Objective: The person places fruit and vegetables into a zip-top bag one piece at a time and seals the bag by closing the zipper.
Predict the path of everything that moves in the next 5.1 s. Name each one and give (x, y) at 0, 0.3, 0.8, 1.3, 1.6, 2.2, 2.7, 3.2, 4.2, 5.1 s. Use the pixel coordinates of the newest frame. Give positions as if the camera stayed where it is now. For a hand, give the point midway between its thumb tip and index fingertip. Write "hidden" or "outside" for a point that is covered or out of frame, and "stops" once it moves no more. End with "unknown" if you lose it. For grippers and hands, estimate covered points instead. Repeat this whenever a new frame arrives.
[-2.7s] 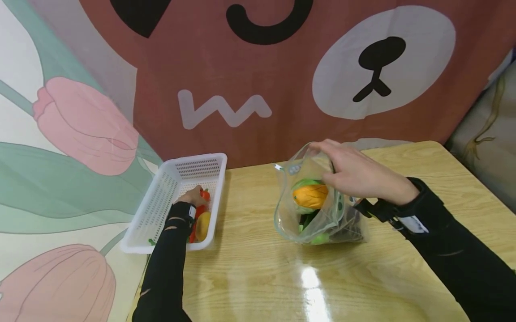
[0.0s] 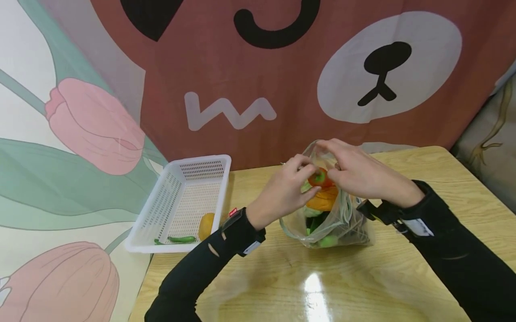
yellow potato: (206, 226) (206, 226) (206, 226) (206, 226) (206, 226) (205, 226) (205, 227) (204, 206) (259, 174) (311, 211)
left hand: (322, 182) (320, 184) (299, 169) (226, 163) (215, 198) (214, 220) (215, 222) (214, 203) (268, 172) (321, 216)

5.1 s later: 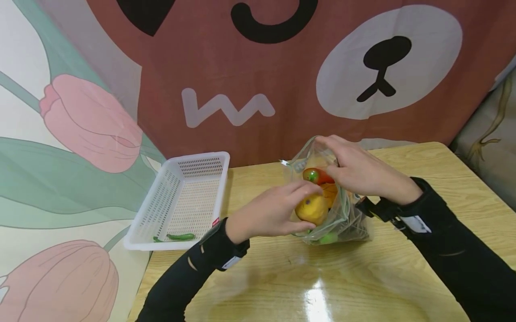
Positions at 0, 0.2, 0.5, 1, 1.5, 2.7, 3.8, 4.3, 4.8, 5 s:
yellow potato: (312, 208) (313, 214) (312, 220) stops
bunch of green chili peppers: (178, 237) (178, 237) (178, 237) (178, 237) (178, 237) (178, 237) hidden hidden (188, 234) (189, 232)
left hand: (320, 213) (321, 220) (319, 226) (311, 223) (282, 179) (211, 207) unknown

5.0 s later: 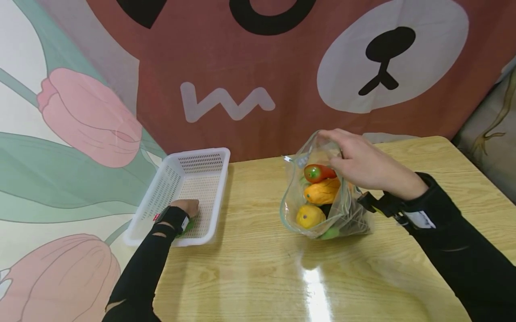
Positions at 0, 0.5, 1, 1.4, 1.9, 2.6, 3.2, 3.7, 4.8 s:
red pepper: (318, 174) (319, 174) (318, 174) (318, 175) (317, 176) (318, 178) (329, 178) (329, 177) (320, 177)
bunch of green chili peppers: (188, 227) (193, 227) (195, 210) (198, 185) (221, 167) (291, 169) (316, 185) (325, 207) (322, 209)
left hand: (198, 213) (204, 220) (208, 197) (211, 169) (245, 150) (314, 163) (331, 175) (340, 177) (303, 166)

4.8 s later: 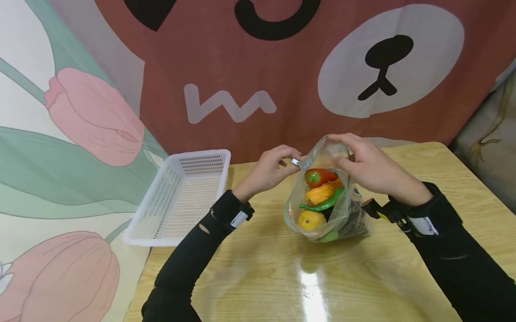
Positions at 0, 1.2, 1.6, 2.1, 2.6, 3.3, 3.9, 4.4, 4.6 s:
clear zip-top bag: (324, 194) (308, 190) (299, 199) (301, 221) (303, 212) (306, 218) (305, 221) (301, 219) (300, 219)
red pepper: (320, 177) (293, 170) (277, 182) (274, 204) (279, 192) (282, 196) (280, 198) (276, 199) (275, 199)
yellow potato: (311, 221) (301, 215) (314, 209) (321, 218) (322, 206) (325, 211) (325, 209) (320, 206) (319, 205)
bunch of green chili peppers: (324, 203) (314, 190) (303, 187) (298, 203) (301, 192) (305, 192) (302, 190) stops
left hand: (304, 167) (260, 155) (239, 174) (236, 173) (243, 161) (249, 164) (245, 167) (239, 169) (238, 170)
right hand: (331, 147) (360, 208) (371, 176) (359, 161) (353, 148) (273, 163) (250, 173) (256, 174) (258, 173)

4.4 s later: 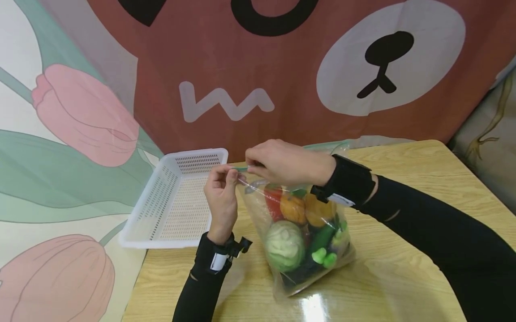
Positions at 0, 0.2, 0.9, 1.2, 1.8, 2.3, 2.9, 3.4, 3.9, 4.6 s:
left hand: (237, 171) (235, 171) (234, 173) (233, 173) (229, 174) (227, 173) (224, 174) (223, 175) (221, 177) (241, 178)
right hand: (254, 175) (256, 174) (269, 174) (277, 174) (294, 169) (308, 164) (334, 162) (347, 161) (359, 161) (352, 162)

